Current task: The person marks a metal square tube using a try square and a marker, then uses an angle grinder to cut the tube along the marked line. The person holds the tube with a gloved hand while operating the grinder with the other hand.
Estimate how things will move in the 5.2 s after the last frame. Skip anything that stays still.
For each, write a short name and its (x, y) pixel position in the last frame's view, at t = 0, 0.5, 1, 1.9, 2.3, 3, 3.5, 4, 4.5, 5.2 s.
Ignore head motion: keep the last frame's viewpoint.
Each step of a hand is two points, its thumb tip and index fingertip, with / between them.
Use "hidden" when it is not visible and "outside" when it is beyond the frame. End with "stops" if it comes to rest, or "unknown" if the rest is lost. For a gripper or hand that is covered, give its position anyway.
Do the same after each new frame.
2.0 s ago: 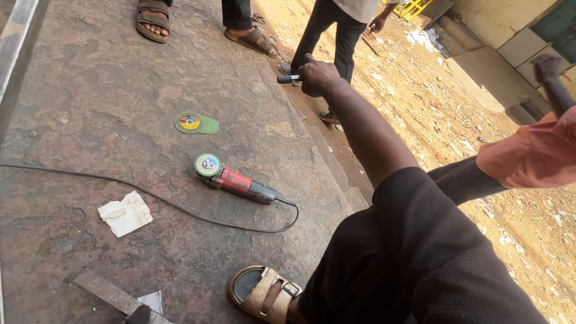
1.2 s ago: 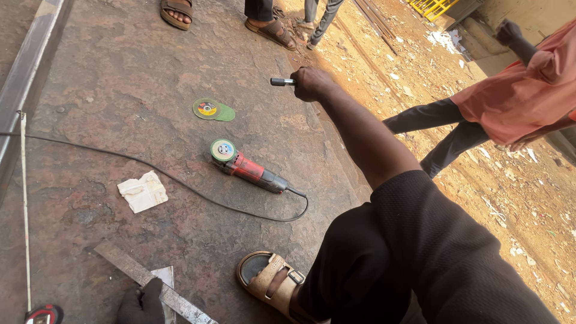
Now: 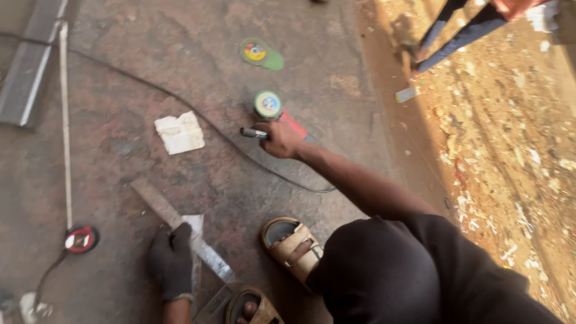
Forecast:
black marker pen: (256, 134) (257, 243) (251, 253) (251, 255) (250, 255) (247, 253) (248, 257) (260, 263) (255, 276) (250, 281)
steel try square: (183, 232) (194, 225) (199, 213) (205, 207) (205, 208) (198, 204) (198, 211) (196, 234) (201, 232) (202, 228)
left hand: (185, 224)/(179, 230) (194, 221)/(192, 223) (201, 216)/(200, 215) (211, 214)/(206, 211) (212, 215)/(205, 211) (206, 211)/(199, 208) (203, 218)/(200, 221) (199, 235)/(199, 234) (204, 232)/(202, 234) (206, 229)/(204, 231)
right hand: (263, 141)/(253, 131) (250, 236)/(229, 217) (255, 240)/(223, 226) (256, 240)/(231, 224) (256, 240)/(231, 225) (254, 236)/(231, 223) (252, 237)/(230, 227) (261, 247)/(236, 237) (257, 265)/(230, 254) (256, 275)/(228, 260)

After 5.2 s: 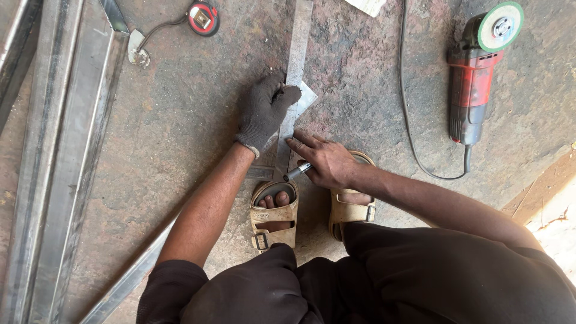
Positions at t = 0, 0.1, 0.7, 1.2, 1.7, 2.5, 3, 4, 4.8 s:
black marker pen: (300, 170) (301, 165) (315, 141) (305, 163) (304, 161) (308, 167) (307, 166) (308, 164) (306, 132)
steel try square: (292, 86) (294, 86) (299, 85) (299, 85) (301, 80) (304, 78) (305, 79) (300, 81) (297, 84)
right hand: (308, 169)/(289, 138) (305, 165)/(287, 138) (308, 154)/(299, 136) (319, 162)/(302, 124) (322, 149)/(303, 120) (322, 151)/(307, 127) (321, 151)/(307, 126) (321, 151)/(303, 125) (296, 143)/(307, 155)

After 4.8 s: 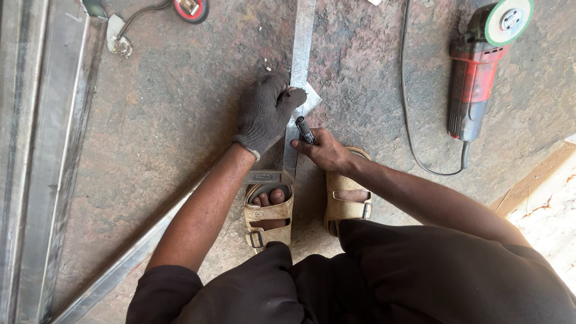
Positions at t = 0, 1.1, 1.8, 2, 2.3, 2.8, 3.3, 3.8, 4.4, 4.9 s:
black marker pen: (305, 131) (314, 156) (365, 125) (360, 117) (346, 111) (345, 121) (342, 116) (345, 118) (341, 117) (338, 120)
right hand: (294, 143)/(306, 156) (314, 158)/(302, 138) (338, 117)/(332, 119) (342, 102)/(340, 103) (328, 109)/(329, 91) (330, 121)/(331, 97) (327, 116)/(325, 91) (328, 116)/(325, 95) (326, 115)/(323, 94) (322, 119)/(319, 100)

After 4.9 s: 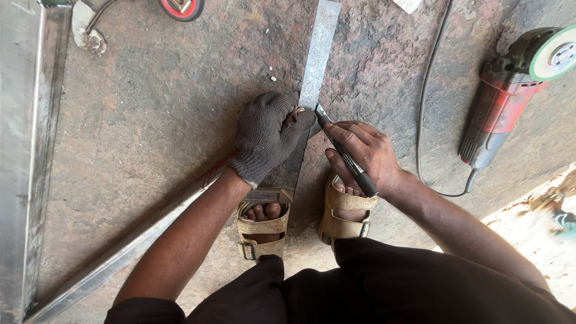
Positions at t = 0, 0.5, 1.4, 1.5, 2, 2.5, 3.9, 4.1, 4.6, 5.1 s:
black marker pen: (346, 155) (349, 148) (359, 174) (361, 169) (372, 176) (371, 177) (360, 148) (350, 147) (350, 140) (350, 139)
steel try square: (308, 100) (307, 100) (307, 104) (305, 105) (237, 98) (186, 104) (178, 96) stops
metal square tube: (155, 229) (155, 229) (155, 229) (155, 229) (155, 229) (155, 229) (153, 216) (151, 219) (160, 219) (161, 214)
left hand: (305, 113)/(294, 110) (304, 113)/(295, 106) (304, 114)/(297, 108) (303, 116)/(294, 110) (240, 104)/(247, 102) (155, 64)/(163, 64) (257, 168)/(216, 122) (260, 171)/(220, 124) (262, 170)/(226, 130) (264, 168)/(226, 121)
right hand: (328, 150)/(328, 129) (333, 143)/(332, 119) (340, 165)/(338, 147) (345, 165)/(346, 145) (353, 167)/(355, 153) (352, 170)/(354, 156) (330, 141)/(329, 131) (325, 137)/(322, 127) (322, 133)/(321, 122) (323, 132)/(320, 121)

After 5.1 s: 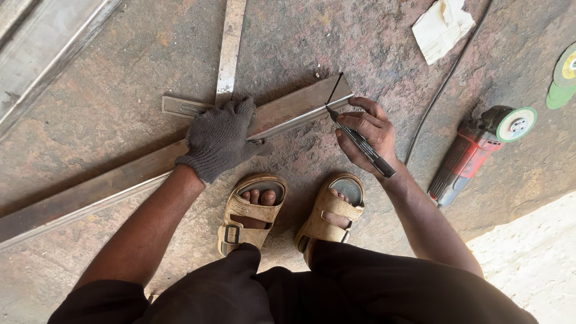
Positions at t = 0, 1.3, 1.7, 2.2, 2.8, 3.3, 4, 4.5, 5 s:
black marker pen: (360, 142) (392, 127) (310, 150) (308, 153) (312, 162) (360, 186) (360, 167) (384, 178) (353, 170)
steel try square: (229, 54) (229, 54) (229, 54) (229, 54) (229, 54) (229, 54) (229, 54) (218, 48) (246, 41)
metal square tube: (151, 169) (128, 198) (237, 127) (234, 103) (237, 116) (158, 184) (133, 192) (191, 176) (191, 176)
left hand: (268, 154)/(246, 100) (275, 150)/(263, 108) (338, 179)/(333, 137) (307, 188)/(300, 151) (295, 186)/(281, 148) (241, 167)/(214, 115) (237, 168)/(215, 125) (221, 106)/(191, 73) (271, 131)/(256, 125)
right hand: (337, 132)/(340, 121) (361, 170)/(357, 164) (305, 139)/(305, 122) (295, 147)/(297, 127) (300, 153)/(303, 132) (337, 168)/(344, 158) (341, 145)/(347, 130) (364, 151)/(361, 144) (334, 165)/(325, 150)

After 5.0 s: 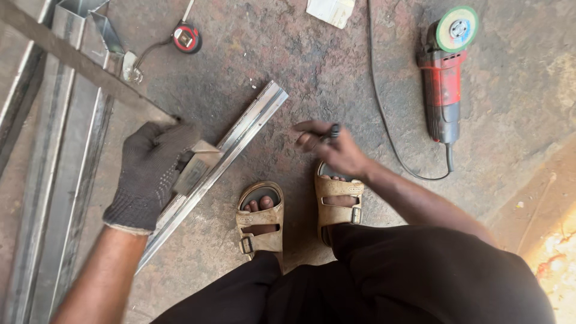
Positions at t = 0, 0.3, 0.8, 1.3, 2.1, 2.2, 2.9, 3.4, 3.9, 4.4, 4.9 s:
black marker pen: (331, 134) (304, 138) (311, 124) (314, 131) (319, 130) (319, 132) (319, 132) (318, 131) (320, 129) (316, 96) (307, 98)
steel try square: (112, 86) (246, 85) (250, 85) (230, 85) (228, 92) (226, 92) (228, 91) (226, 93) (223, 99) (214, 114) (216, 118)
left hand: (191, 137)/(190, 139) (266, 110)/(268, 111) (262, 100)/(265, 100) (264, 102)/(269, 105) (264, 103)/(270, 107) (263, 102)/(270, 106) (265, 102)/(271, 106) (263, 101)/(270, 105) (264, 106)/(271, 107) (267, 112)/(270, 121) (267, 111)/(268, 117)
right hand: (305, 139)/(296, 130) (282, 148)/(270, 146) (294, 130)/(288, 135) (294, 133)/(289, 139) (299, 133)/(296, 138) (298, 134)/(296, 138) (298, 135)/(298, 140) (297, 133)/(295, 136) (303, 132)/(300, 141) (296, 104)/(296, 100) (286, 108)/(286, 101)

